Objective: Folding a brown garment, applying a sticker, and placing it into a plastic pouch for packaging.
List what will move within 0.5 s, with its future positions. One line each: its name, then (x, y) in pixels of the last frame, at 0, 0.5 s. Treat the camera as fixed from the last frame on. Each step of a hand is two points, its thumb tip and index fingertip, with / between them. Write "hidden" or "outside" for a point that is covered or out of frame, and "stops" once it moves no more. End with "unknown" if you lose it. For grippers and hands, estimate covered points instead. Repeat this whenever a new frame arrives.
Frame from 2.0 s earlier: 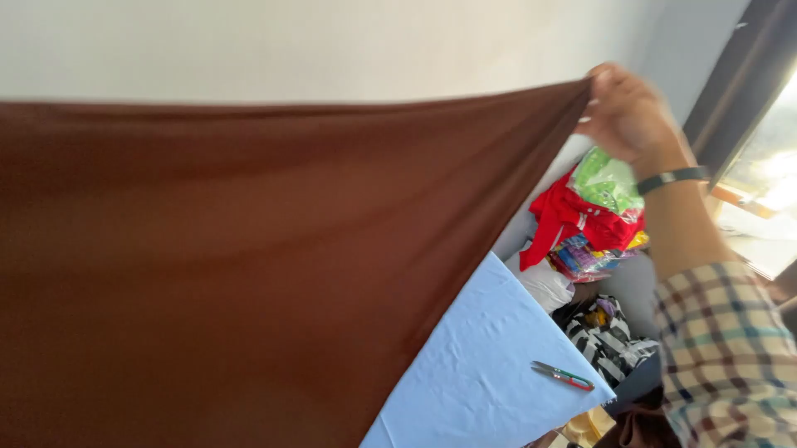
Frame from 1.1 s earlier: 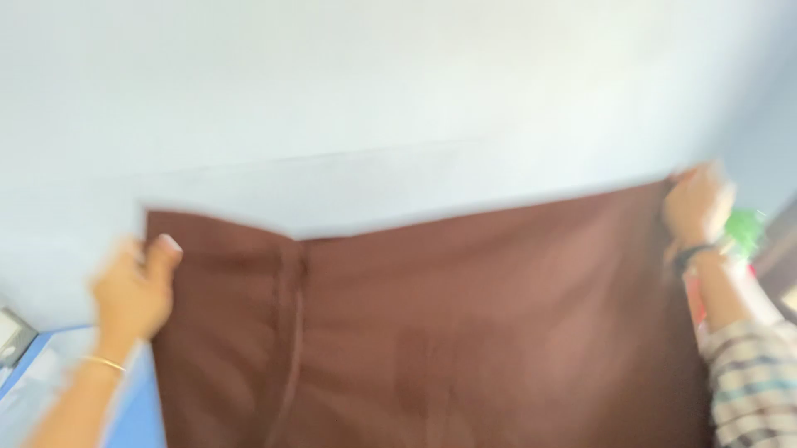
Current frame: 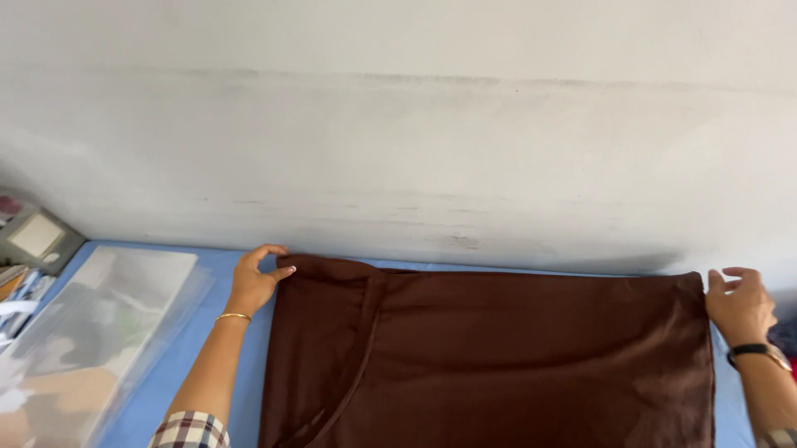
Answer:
right hand: (713, 274)/(725, 276) (671, 310)/(678, 283)

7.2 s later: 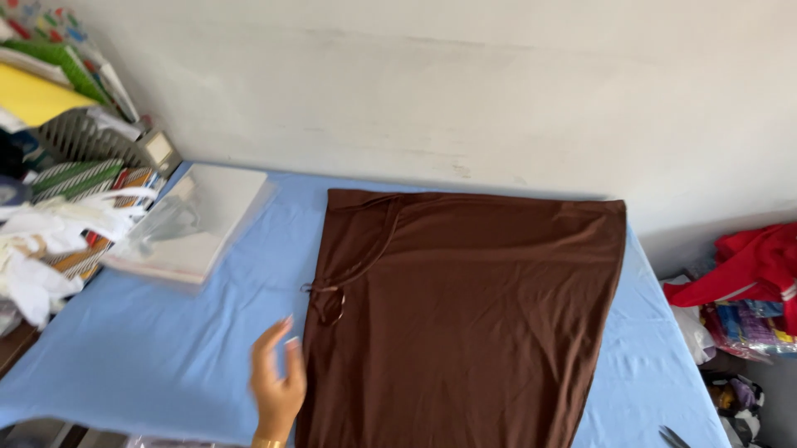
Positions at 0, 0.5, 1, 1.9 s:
brown garment: (458, 317) (462, 339) (457, 343) (462, 311)
left hand: (291, 343)/(287, 326) outside outside (313, 419)/(300, 430)

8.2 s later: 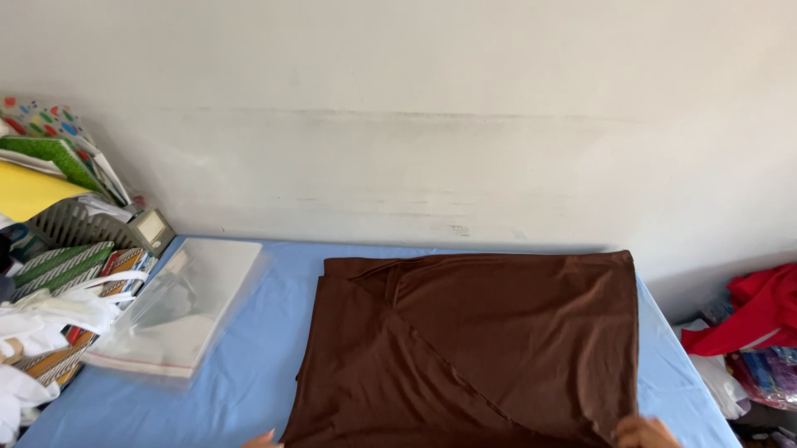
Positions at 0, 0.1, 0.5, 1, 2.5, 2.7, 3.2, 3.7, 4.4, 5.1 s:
brown garment: (471, 355) (469, 348) (473, 314) (467, 316) (454, 411) (464, 401) (464, 401) (474, 389) (540, 386) (498, 392)
right hand: (625, 423)/(621, 432) (619, 400)/(613, 406) (533, 257)/(537, 271) (526, 257)/(535, 257) (653, 410)/(684, 417) (564, 366)/(578, 334) (533, 358)/(541, 325) (657, 415)/(681, 428) outside outside

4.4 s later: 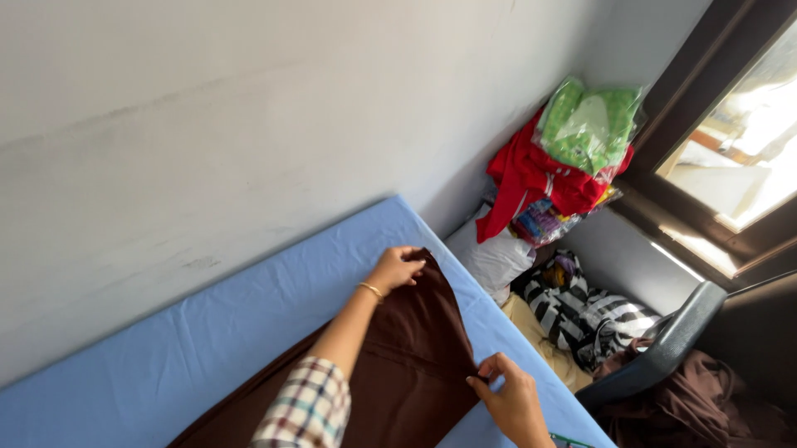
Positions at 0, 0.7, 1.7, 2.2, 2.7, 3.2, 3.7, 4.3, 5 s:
brown garment: (355, 386) (305, 436) outside outside outside outside outside outside outside
left hand: (423, 264)/(424, 255) (381, 301)/(379, 273) (394, 298)/(386, 304) (155, 423)/(172, 412) outside outside outside outside outside
right hand: (472, 380)/(485, 379) (445, 419)/(441, 404) (458, 402)/(476, 406) outside outside outside outside (206, 436)/(223, 423) outside

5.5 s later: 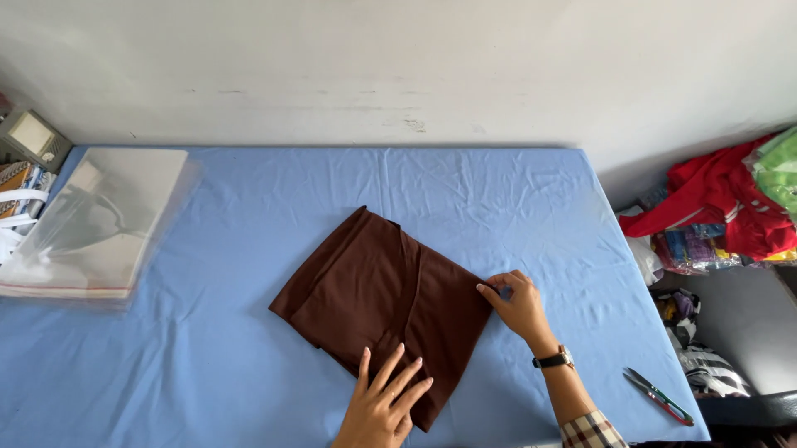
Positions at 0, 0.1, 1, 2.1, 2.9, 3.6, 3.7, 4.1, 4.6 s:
left hand: (401, 405)/(431, 383) (404, 414)/(434, 381) (446, 416)/(449, 398) (332, 295)/(319, 297) (366, 358)/(374, 336) (430, 422)/(433, 417) (429, 413)/(441, 398) (382, 354)/(377, 314) (402, 389)/(394, 341)
right hand: (481, 288)/(485, 287) (481, 286)/(485, 288) (496, 283)/(499, 291) (485, 287)/(492, 295) (494, 295)/(500, 303) (503, 296)/(508, 301) (488, 294)/(496, 277) (451, 340)/(451, 285) (480, 317)/(459, 310)

